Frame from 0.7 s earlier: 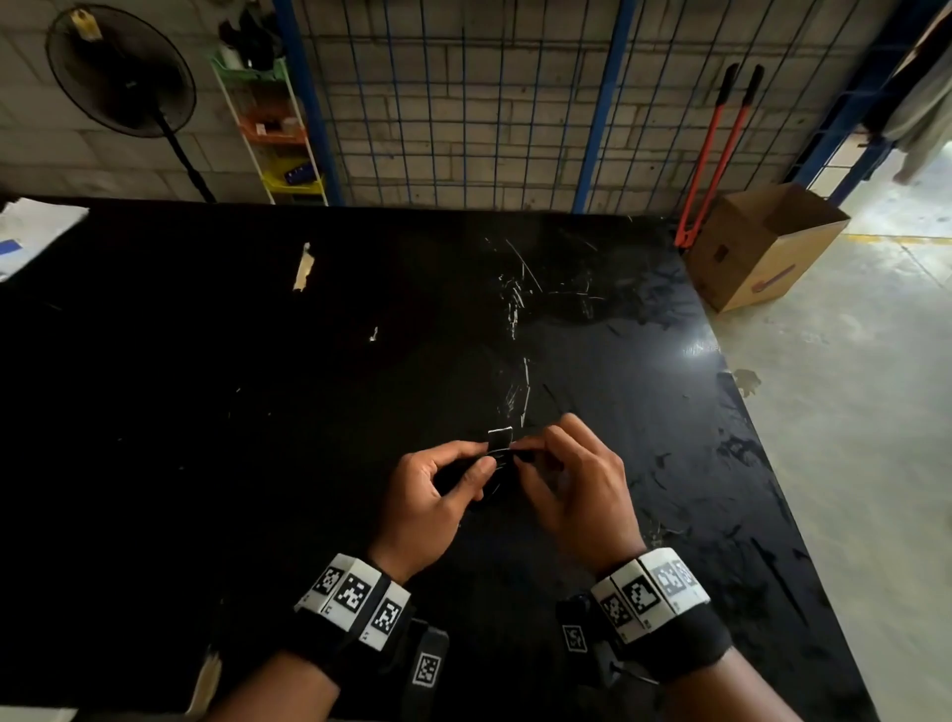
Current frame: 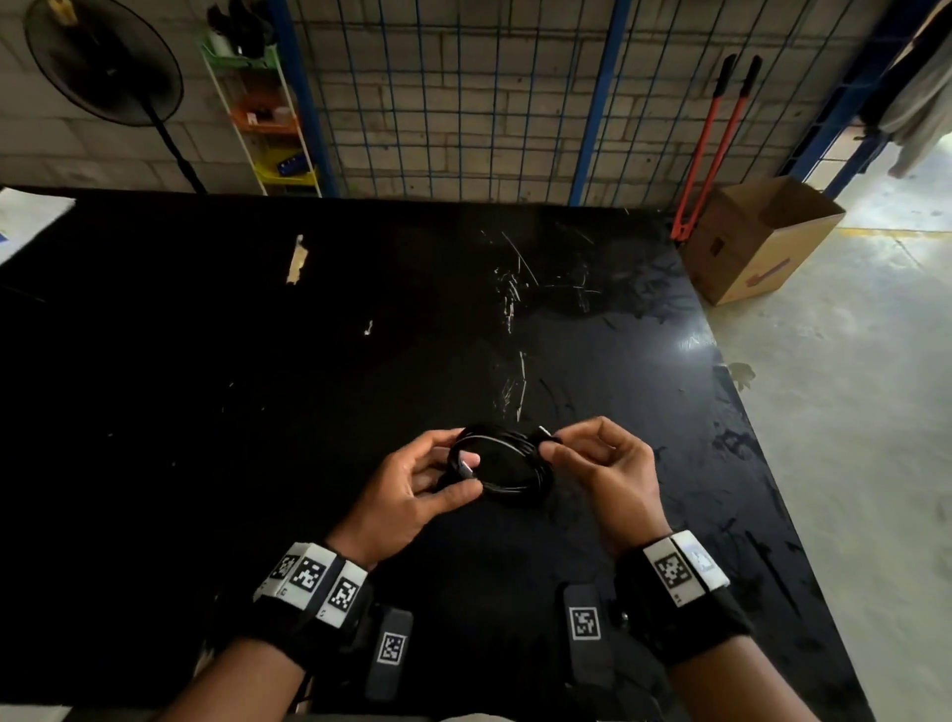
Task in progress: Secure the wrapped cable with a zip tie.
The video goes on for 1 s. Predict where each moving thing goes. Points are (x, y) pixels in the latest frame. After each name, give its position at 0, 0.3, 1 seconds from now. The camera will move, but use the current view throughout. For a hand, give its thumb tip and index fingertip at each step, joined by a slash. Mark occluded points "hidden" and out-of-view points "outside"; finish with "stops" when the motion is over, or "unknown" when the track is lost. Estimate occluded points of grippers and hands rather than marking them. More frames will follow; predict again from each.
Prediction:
coiled black cable: (501, 464) (506, 473) (508, 492)
left hand: (475, 486)/(471, 437) (454, 476)/(458, 469) (466, 494)/(469, 486)
right hand: (543, 451)/(556, 439) (553, 465)/(564, 446) (546, 491)/(550, 488)

